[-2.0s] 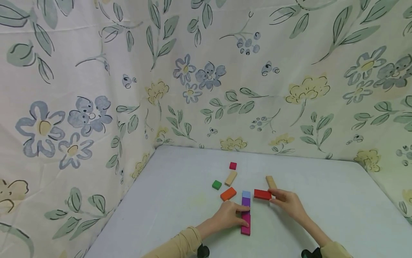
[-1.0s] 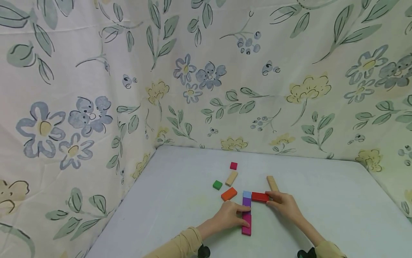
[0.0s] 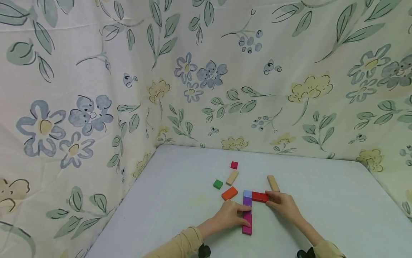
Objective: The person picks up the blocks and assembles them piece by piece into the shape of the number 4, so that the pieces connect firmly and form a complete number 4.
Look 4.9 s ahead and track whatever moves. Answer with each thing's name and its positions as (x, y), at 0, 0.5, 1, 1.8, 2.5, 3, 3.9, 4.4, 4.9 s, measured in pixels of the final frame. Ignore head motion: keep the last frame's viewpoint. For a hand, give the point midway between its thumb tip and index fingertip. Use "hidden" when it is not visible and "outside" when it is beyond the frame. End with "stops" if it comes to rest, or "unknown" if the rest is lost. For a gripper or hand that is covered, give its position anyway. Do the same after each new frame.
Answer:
right hand: (267, 199) (266, 199) (266, 199) (270, 195) (277, 187) (281, 182) (281, 181) (278, 185) (275, 187)

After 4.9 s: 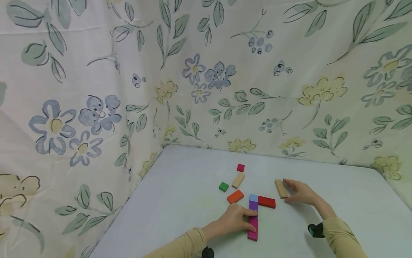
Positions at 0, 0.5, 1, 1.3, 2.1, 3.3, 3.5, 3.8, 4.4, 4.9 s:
plain wooden block: (281, 188) (281, 188) (281, 190) (280, 190) (282, 185) (278, 175) (278, 174) (274, 171) (269, 168) (266, 167)

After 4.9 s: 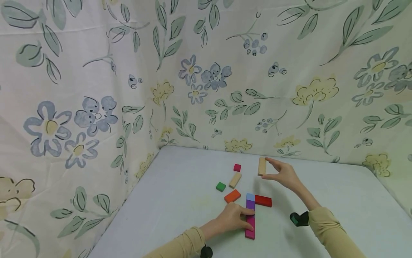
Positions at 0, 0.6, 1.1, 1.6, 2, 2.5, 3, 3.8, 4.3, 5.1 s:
plain wooden block: (262, 166) (258, 168) (255, 171) (253, 176) (252, 180) (251, 183) stops
right hand: (265, 168) (260, 170) (257, 174) (255, 179) (254, 182) (252, 185) (251, 186) (251, 186) (252, 187) (255, 180)

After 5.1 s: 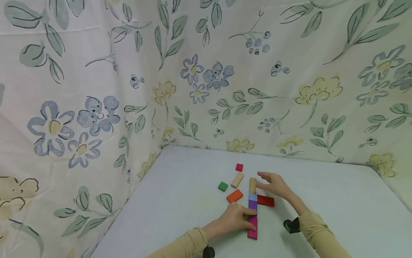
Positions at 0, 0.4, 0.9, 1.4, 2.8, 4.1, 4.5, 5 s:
right hand: (257, 180) (259, 176) (263, 174) (262, 180) (255, 200) (254, 204) stops

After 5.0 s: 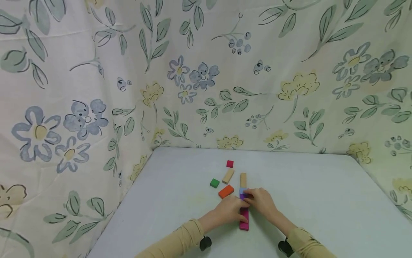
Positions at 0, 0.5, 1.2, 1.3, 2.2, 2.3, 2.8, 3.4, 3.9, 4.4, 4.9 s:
orange rectangular block: (226, 191) (226, 191) (226, 191) (226, 191) (226, 191) (226, 191) (226, 191) (226, 191) (224, 192) (223, 184) (225, 180)
left hand: (249, 216) (245, 204) (232, 192) (231, 191) (223, 194) (223, 194) (224, 196) (223, 195) (222, 195) (220, 188) (221, 183)

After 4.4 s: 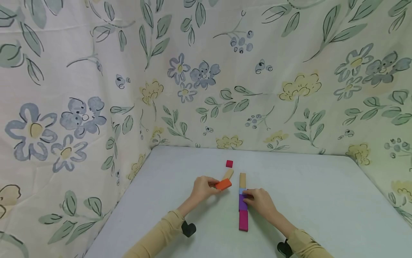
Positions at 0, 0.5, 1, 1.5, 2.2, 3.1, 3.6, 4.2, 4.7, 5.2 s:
orange rectangular block: (223, 185) (225, 181) (227, 180) (229, 187) (231, 190) stops
left hand: (220, 188) (221, 183) (224, 182) (225, 188) (227, 191) (228, 192) (228, 191) (229, 188) (229, 186) (232, 184)

